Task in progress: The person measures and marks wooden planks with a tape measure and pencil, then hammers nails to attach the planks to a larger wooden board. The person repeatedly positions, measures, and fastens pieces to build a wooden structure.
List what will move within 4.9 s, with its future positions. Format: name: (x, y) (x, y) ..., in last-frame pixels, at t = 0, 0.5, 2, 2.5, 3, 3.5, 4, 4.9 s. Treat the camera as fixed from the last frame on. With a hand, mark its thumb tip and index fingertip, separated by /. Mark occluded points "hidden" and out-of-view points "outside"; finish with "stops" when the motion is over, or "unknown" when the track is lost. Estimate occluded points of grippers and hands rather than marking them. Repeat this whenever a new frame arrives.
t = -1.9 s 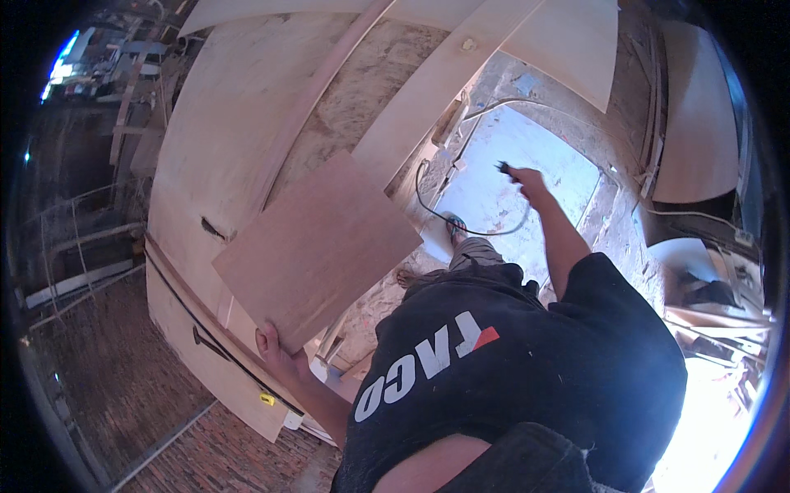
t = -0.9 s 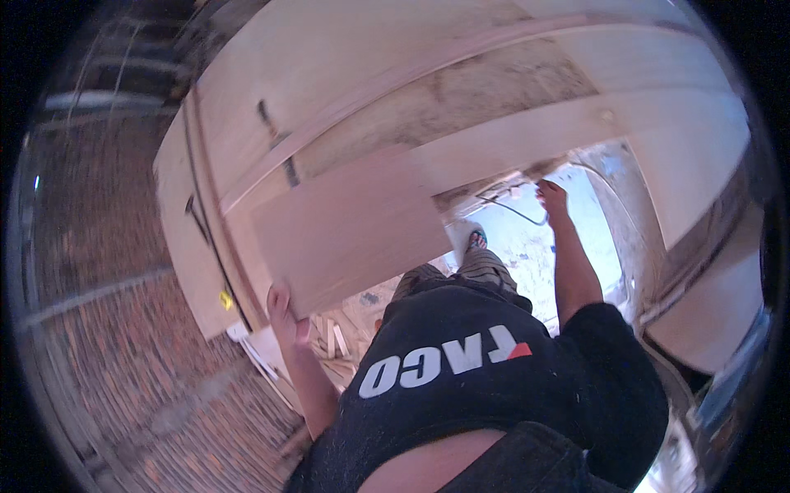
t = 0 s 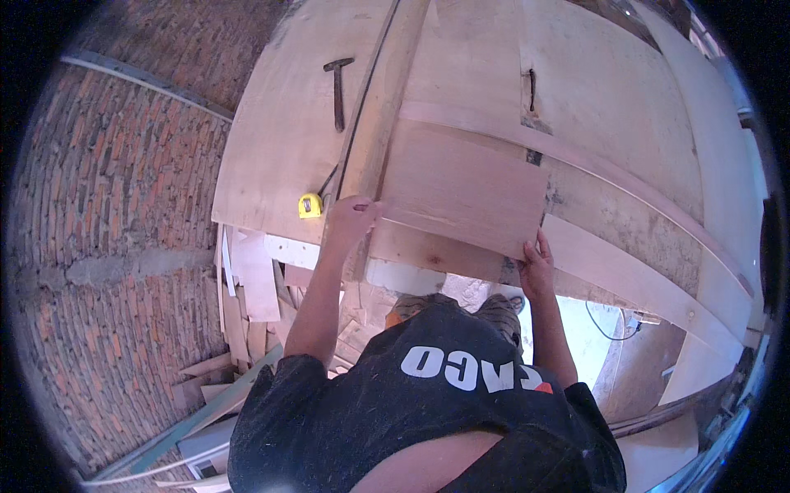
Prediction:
long thin plywood strip: (580, 158) (580, 158) (595, 186) (573, 167) (564, 157) (570, 156) (564, 155) (557, 149)
left hand: (378, 205)/(371, 204) (382, 171)/(378, 170) (456, 135)/(450, 110) (455, 133)/(446, 111) (468, 132)/(455, 109) (471, 131)/(457, 109) (474, 139)/(456, 107) (479, 149)/(465, 112)
right hand: (528, 243)/(534, 227) (507, 229)/(523, 214) (627, 195)/(633, 193) (623, 192)/(626, 187) (602, 199)/(617, 191) (441, 226)/(447, 194) (443, 222)/(450, 190) (490, 211)/(511, 196)

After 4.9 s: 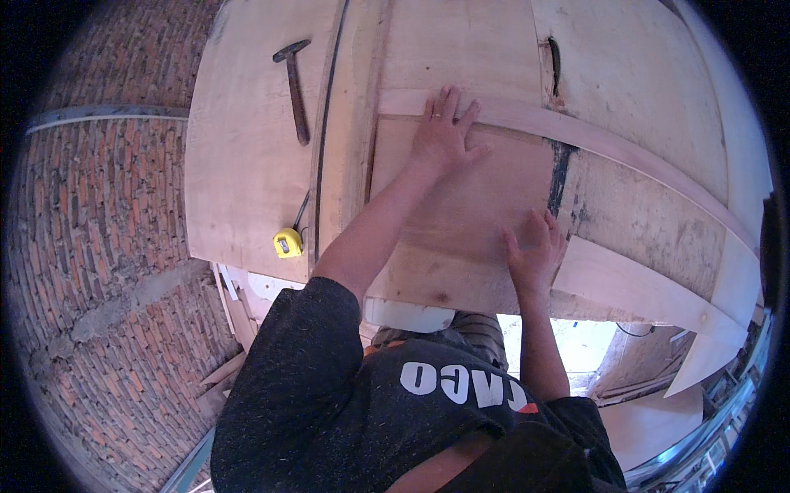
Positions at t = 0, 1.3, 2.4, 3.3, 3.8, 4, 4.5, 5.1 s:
rectangular plywood panel: (463, 197) (465, 233) (465, 233) (465, 233) (461, 235) (455, 212) stops
long thin plywood strip: (580, 133) (556, 149) (554, 201) (595, 153) (620, 167) (620, 167) (620, 167) (593, 154)
left hand: (490, 148)/(469, 97) (355, 148)/(354, 137) (311, 191)/(321, 190) (422, 186)/(417, 169) (446, 262)/(441, 234) (450, 285)/(447, 243) (447, 271)/(449, 231) (500, 155)/(482, 114)
right hand: (507, 231)/(531, 210) (672, 189)/(668, 156) (677, 220)/(669, 188) (627, 180)/(634, 150) (502, 311)/(526, 278) (501, 294)/(517, 273) (503, 282)/(520, 263) (505, 274)/(521, 251)

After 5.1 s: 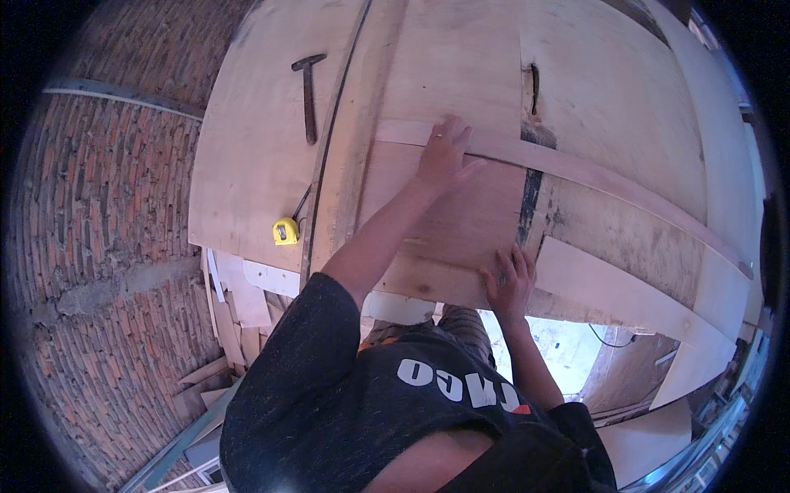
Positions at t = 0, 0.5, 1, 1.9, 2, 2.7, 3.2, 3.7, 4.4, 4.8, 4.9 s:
rectangular plywood panel: (444, 212) (446, 207) (445, 199) (449, 168) (449, 167) (453, 146) (454, 139) (454, 136) (440, 205) (452, 214) (434, 206)
long thin plywood strip: (568, 166) (560, 163) (561, 156) (562, 146) (563, 146) (566, 130) (569, 125) (570, 123) (646, 150) stops
short plywood offcut: hidden hidden hidden hidden hidden hidden hidden hidden (456, 150) (376, 147) (288, 205)
left hand: (481, 164)/(468, 128) (474, 153)/(462, 124) (470, 143)/(457, 111) (466, 122)/(455, 98) (465, 120)/(454, 96) (468, 98)/(457, 77) (471, 92)/(458, 71) (470, 87)/(457, 67) (453, 157)/(450, 144) (359, 196)/(346, 187) (293, 241)/(287, 234)
right hand: (484, 274)/(500, 252) (450, 262)/(464, 230) (444, 252)/(458, 217) (431, 225)/(440, 187) (431, 224)/(440, 185) (434, 199)/(445, 161) (436, 190)/(446, 152) (437, 185)/(446, 148) (428, 268)/(432, 230) (433, 262)/(438, 225) (436, 260)/(439, 224)

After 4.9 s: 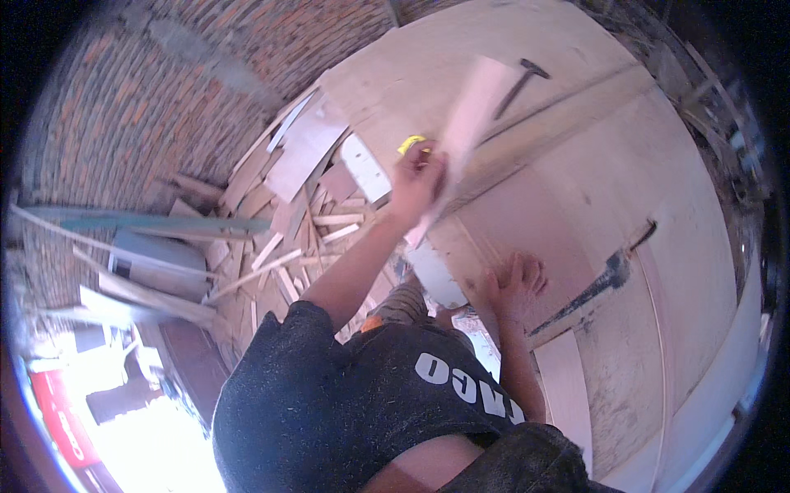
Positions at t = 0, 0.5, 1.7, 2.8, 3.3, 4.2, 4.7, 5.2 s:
long thin plywood strip: (662, 345) (662, 345) (662, 345) (615, 459) (669, 451) stops
short plywood offcut: (464, 136) (279, 195) hidden hidden hidden hidden hidden hidden
left hand: (444, 159)/(437, 151) (303, 200)/(291, 200) (459, 269)/(462, 237) (451, 276)/(457, 231) (481, 309)/(478, 307) (467, 444)/(474, 432) outside outside
right hand: (491, 275)/(517, 255) (501, 274)/(524, 262) (625, 379)/(630, 379) (615, 454)/(629, 448) (406, 424)/(404, 426) (385, 460)/(385, 459) (376, 473)/(375, 469) (386, 492)/(386, 489)

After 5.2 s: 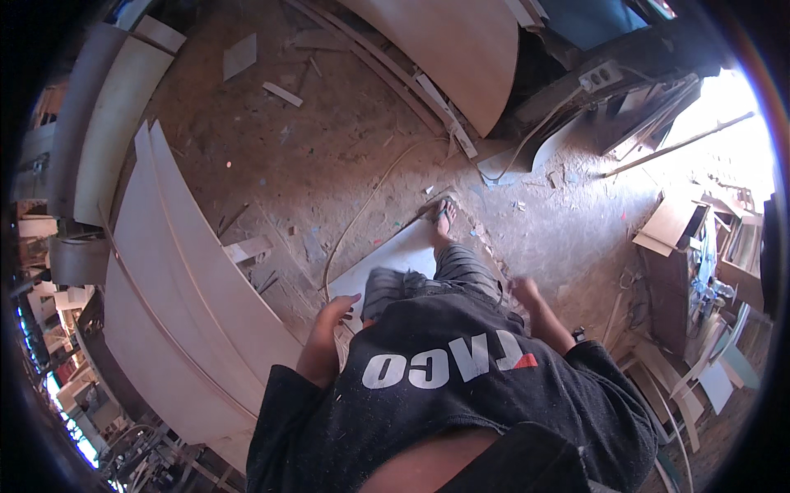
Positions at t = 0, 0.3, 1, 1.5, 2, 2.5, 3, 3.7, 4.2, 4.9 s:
long thin plywood strip: (377, 54) (377, 54) (377, 54) (377, 54) (377, 54) (390, 60) (377, 56) (323, 42) (273, 55) (354, 156)
left hand: (362, 295)/(357, 296) (371, 252)/(376, 266) (372, 202)/(349, 212) (379, 190)/(345, 194) (378, 193)/(344, 195) (373, 193)/(340, 196) (365, 190)/(336, 194) (343, 137)/(345, 145) (321, 164)/(324, 166) (424, 271)/(400, 286)
right hand: (512, 282)/(512, 283) (508, 174)/(508, 170) (469, 168)/(474, 166) (452, 129)/(460, 123) (448, 136)/(456, 123) (433, 129)/(437, 123) (430, 126)/(438, 117) (375, 101)/(366, 115) (322, 151)/(329, 157) (343, 105)/(317, 110)

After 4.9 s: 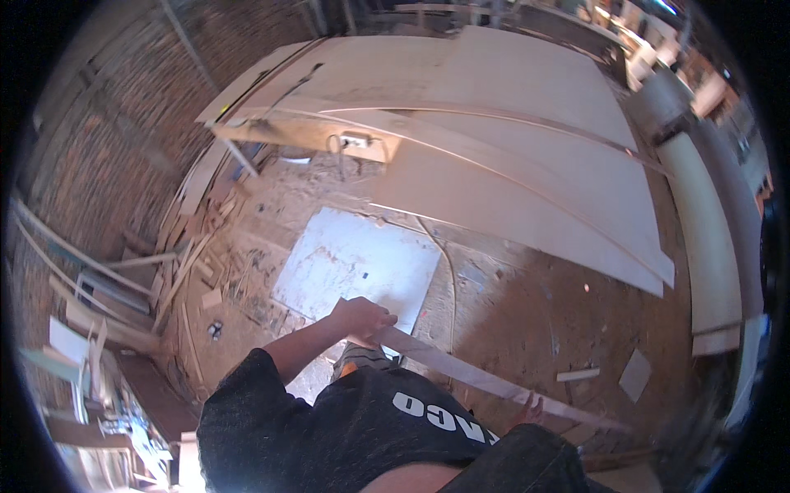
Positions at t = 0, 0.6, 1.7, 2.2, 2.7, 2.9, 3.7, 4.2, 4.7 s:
long thin plywood strip: (481, 380) (336, 281) (245, 92) (262, 80) (291, 61) (297, 62) (296, 64) (313, 80) (311, 82)
left hand: (374, 347)/(384, 324) (276, 258)/(285, 242) (219, 167)/(219, 154) (234, 122)/(235, 111) (263, 99)/(266, 90) (271, 96)/(275, 88) (271, 100)/(275, 94) (279, 94)/(283, 87) (284, 94)/(285, 89)
right hand: (514, 410)/(532, 394) (457, 363)/(473, 349) (330, 108)/(327, 103) (333, 103)/(334, 93) (353, 87)/(356, 83) (357, 85)/(361, 82) (351, 104)/(356, 98) (384, 108)/(391, 97) (371, 103)/(377, 90)

